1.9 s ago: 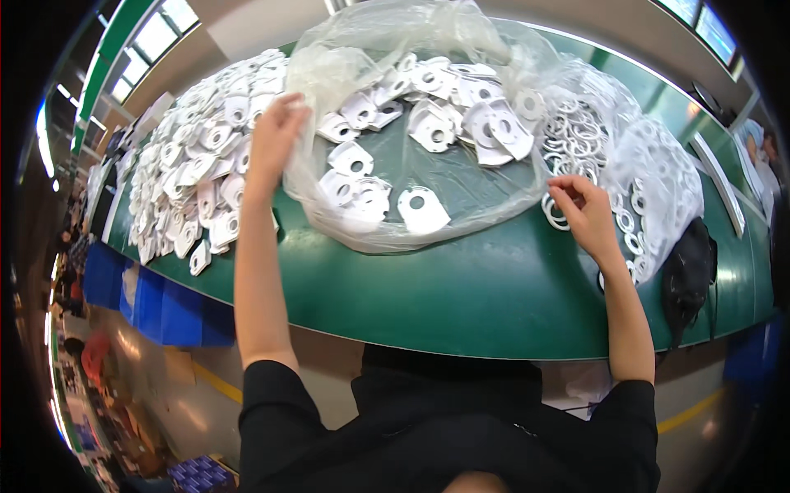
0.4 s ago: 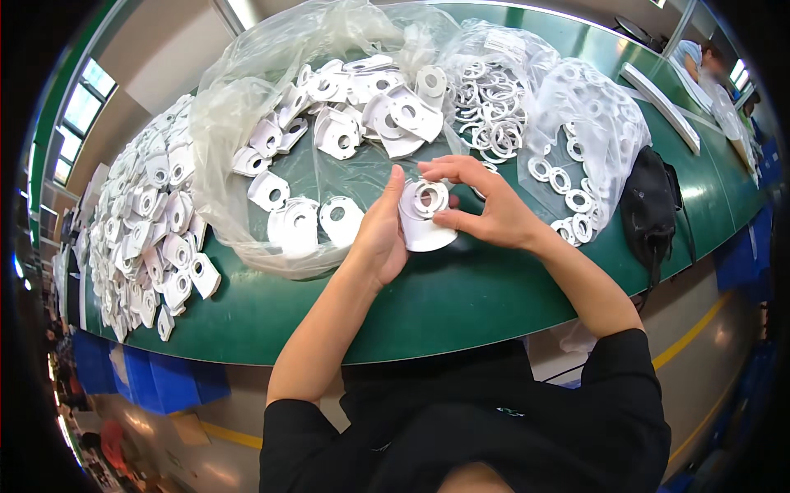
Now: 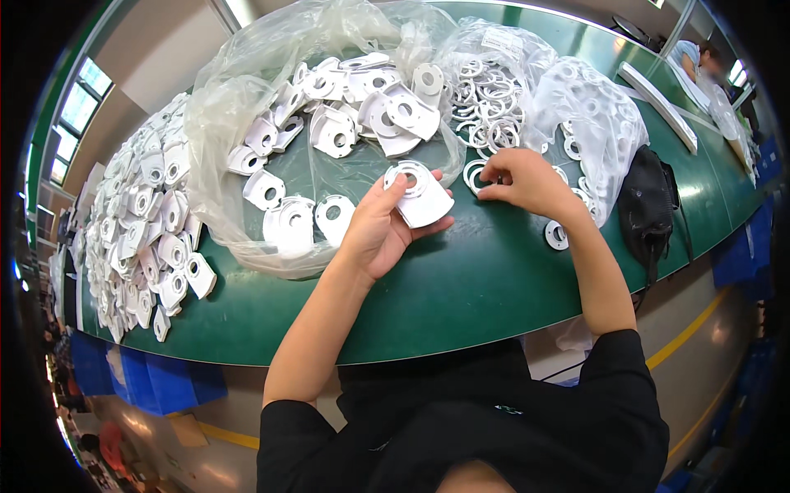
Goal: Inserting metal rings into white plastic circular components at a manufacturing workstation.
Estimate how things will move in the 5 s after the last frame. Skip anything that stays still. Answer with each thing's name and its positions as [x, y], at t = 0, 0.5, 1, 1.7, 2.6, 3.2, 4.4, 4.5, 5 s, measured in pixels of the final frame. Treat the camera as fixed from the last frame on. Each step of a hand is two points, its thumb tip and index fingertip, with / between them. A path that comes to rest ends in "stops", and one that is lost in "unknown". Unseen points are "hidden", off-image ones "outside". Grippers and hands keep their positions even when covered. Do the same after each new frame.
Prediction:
white plastic plate with hole: [418, 195] [426, 195] [431, 199] [422, 200] [427, 217] [447, 215] [428, 195] [427, 198] [204, 126]
flat white ring: [407, 180] [425, 180] [430, 184] [423, 182] [434, 200] [439, 210] [427, 177] [428, 179] hidden
white C-shaped clip ring: [480, 177] [483, 173] [428, 182] [425, 179] [436, 198] [440, 209] [427, 177] [427, 179] hidden
left hand: [409, 176]/[424, 169] [426, 205]/[433, 177] [430, 211]/[440, 179] [424, 194]/[431, 181] [419, 196]/[422, 209] [420, 190]/[431, 210] [433, 202]/[421, 185] [429, 200]/[418, 189] [192, 128]/[198, 137]
right hand: [482, 183]/[487, 175] [488, 187]/[494, 180] [463, 199]/[441, 186] [453, 204]/[429, 189] [443, 176]/[438, 182] [440, 189]/[432, 191] [443, 182]/[439, 175] [444, 178]/[445, 183] [457, 181]/[463, 190]

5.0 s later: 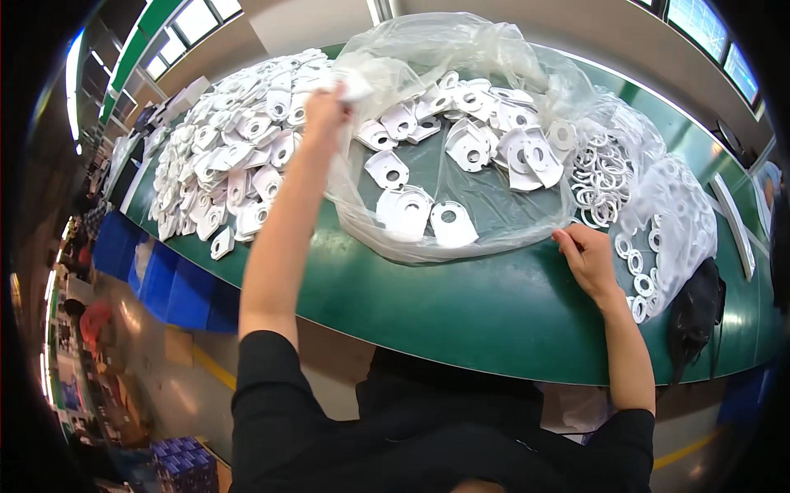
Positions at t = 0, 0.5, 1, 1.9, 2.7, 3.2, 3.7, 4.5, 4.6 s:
white plastic plate with hole: [453, 224] [453, 224] [477, 235] [545, 254] [533, 235] [548, 260] [546, 267] [546, 265] [551, 242]
flat white ring: [622, 245] [623, 245] [623, 246] [540, 237] [524, 219] [552, 247] [551, 253] [545, 250] [539, 223]
white C-shaped clip ring: hidden [568, 231] [567, 231] hidden [566, 242] [549, 249] [545, 252] [533, 248] [525, 220]
left hand: [339, 83]/[339, 93] [302, 80]/[283, 74] [479, 241]/[477, 197] [532, 216]/[539, 229] [523, 210]/[533, 211] [546, 271]/[554, 236] [546, 264]/[555, 243] [531, 238]/[529, 249] [527, 231]/[531, 235]
right hand: [559, 231]/[560, 241] [577, 224]/[580, 222] [619, 256]/[630, 237] [534, 254]/[546, 221] [587, 239]/[588, 240] [560, 235]/[558, 230] [549, 242]/[548, 233] [550, 230]/[546, 231] [556, 220]/[546, 222]

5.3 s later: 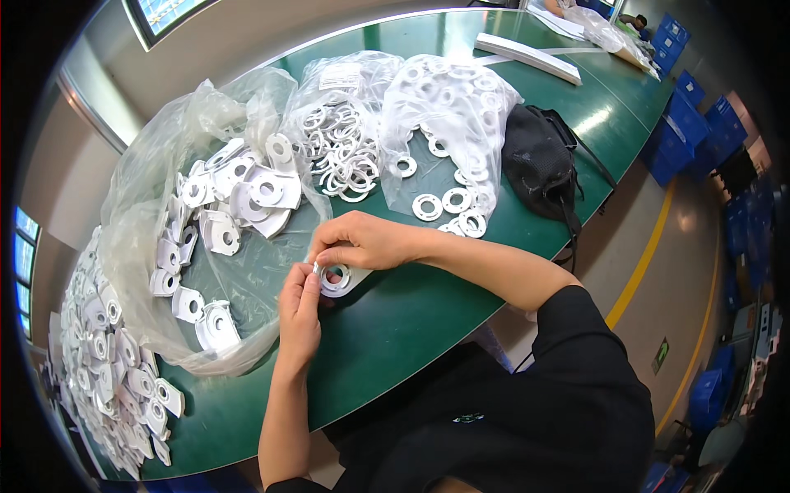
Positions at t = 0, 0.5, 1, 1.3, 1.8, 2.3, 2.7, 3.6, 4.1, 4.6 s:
white plastic plate with hole: [342, 276] [344, 275] [333, 269] [331, 260] [342, 260] stops
flat white ring: [333, 276] [334, 275] [314, 260] [325, 247] [334, 243] [334, 247] [330, 242] stops
white C-shaped clip ring: [332, 276] [333, 275] [313, 259] [323, 247] [333, 242] [332, 247] [329, 241] stops
left hand: [313, 270]/[326, 276] [315, 270]/[324, 277] [315, 261]/[308, 255] [345, 275]/[318, 263] [353, 278]/[325, 262] [352, 277]/[330, 255] stops
right hand: [326, 263]/[321, 262] [323, 261]/[324, 258] [321, 240]/[320, 236] [319, 235]/[337, 232] [327, 249]/[340, 237] [327, 241]/[343, 230] [336, 235]/[338, 226] [330, 250]/[340, 229] [325, 245]/[333, 230] [322, 243]/[330, 230]

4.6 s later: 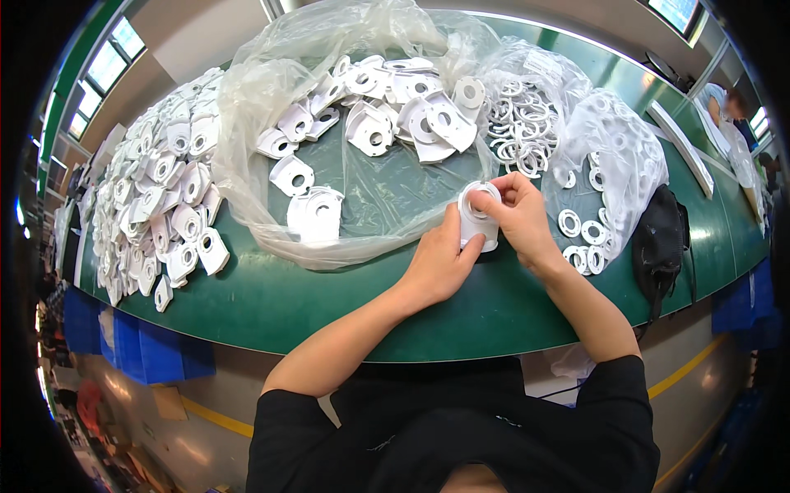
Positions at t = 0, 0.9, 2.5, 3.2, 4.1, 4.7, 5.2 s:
white plastic plate with hole: [479, 218] [478, 213] [462, 217] [447, 211] [454, 210] [450, 211] [448, 215]
flat white ring: [480, 200] [479, 197] [467, 198] [452, 192] hidden hidden hidden
flat white ring: [569, 223] [569, 223] [569, 223] [569, 223] [548, 220] [456, 193] [451, 196]
white C-shaped clip ring: [480, 198] [478, 195] [472, 203] [461, 199] [506, 235] stops
left hand: [480, 237]/[469, 208] [479, 234]/[469, 209] [439, 185]/[458, 193] [433, 181]/[464, 198] [416, 173]/[469, 183] [465, 205]/[463, 189] [464, 195]/[462, 197]
right hand: [474, 196]/[483, 190] [487, 193]/[491, 186] [502, 193]/[492, 185] [483, 188]/[486, 183] [549, 215]/[550, 202] [508, 190]/[504, 182] [507, 230]/[510, 219]

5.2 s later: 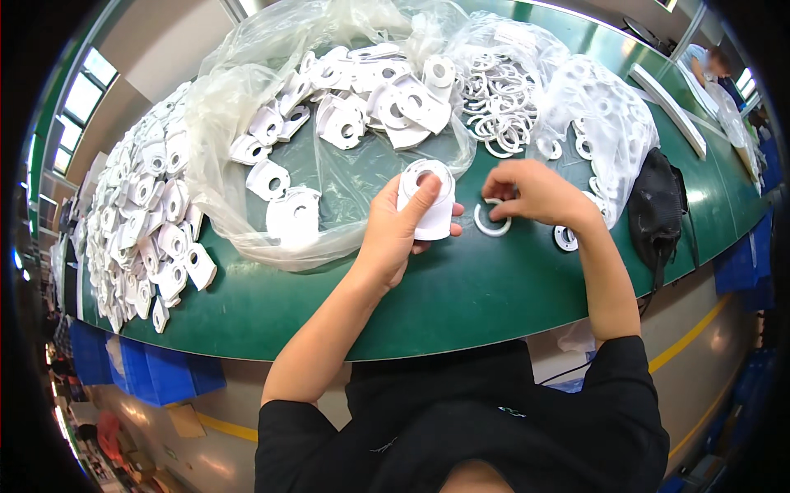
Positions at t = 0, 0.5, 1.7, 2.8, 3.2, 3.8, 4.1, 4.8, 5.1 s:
white plastic plate with hole: [427, 201] [438, 206] [453, 211] [452, 233] [463, 204] [461, 228] [452, 183] [442, 190] hidden
flat white ring: [426, 181] [428, 167] [454, 194] [456, 215] [454, 193] [449, 222] [448, 166] [446, 173] hidden
white C-shaped clip ring: [492, 217] [508, 201] [454, 191] [453, 209] [452, 191] [448, 218] [446, 165] [446, 171] hidden
left hand: [440, 178]/[441, 181] [404, 162]/[448, 186] [455, 206]/[459, 184] [441, 199]/[439, 213] [431, 182]/[445, 184] [437, 194]/[433, 215] [453, 195]/[434, 182] [435, 199]/[430, 182] [136, 130]/[153, 118]
right hand: [493, 210]/[495, 198] [511, 184]/[508, 176] [466, 176]/[463, 171] [456, 195]/[452, 193] [462, 172]/[454, 174] [454, 199]/[455, 202] [466, 159]/[460, 165] [472, 166]/[464, 167] [494, 146]/[490, 140]

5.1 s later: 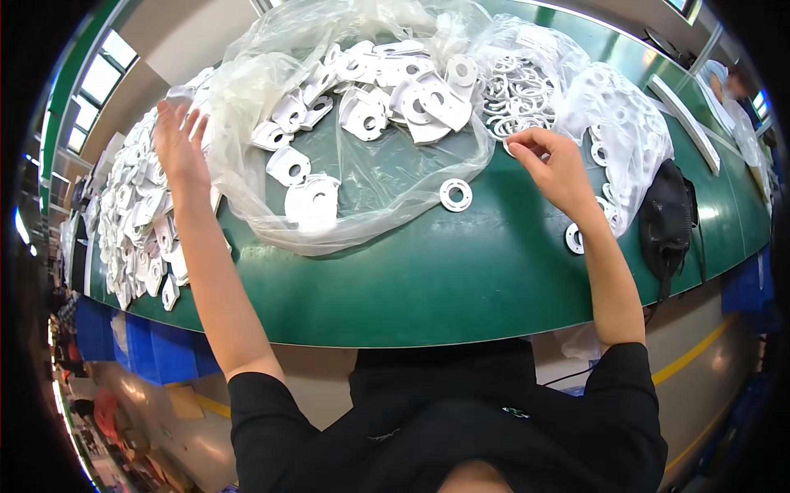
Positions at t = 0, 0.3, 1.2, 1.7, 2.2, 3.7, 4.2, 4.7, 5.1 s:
white plastic plate with hole: [315, 205] [315, 205] [463, 189] [459, 201] [464, 195] [479, 209] [476, 213] [475, 227] [479, 219]
flat white ring: [567, 154] [564, 154] [553, 154] [459, 185] [464, 180] [484, 191] [484, 195] [483, 213] [482, 202]
white C-shaped clip ring: hidden hidden hidden hidden [562, 103] [483, 192] [481, 196] [478, 207] [483, 201]
left hand: [164, 106]/[182, 96] [287, 176]/[265, 158] [448, 159]/[467, 168] [462, 180]/[472, 183] [462, 184]/[473, 179] [478, 218]/[479, 180] [481, 210]/[480, 182] [468, 197]/[465, 200] [466, 194]/[466, 205]
right hand: [515, 148]/[511, 142] [548, 140]/[548, 136] [553, 169]/[563, 162] [527, 133]/[526, 118] [567, 112]/[568, 102] [488, 181]/[477, 169] [482, 184]/[475, 172] [482, 191]/[484, 190] [481, 180]/[480, 185]

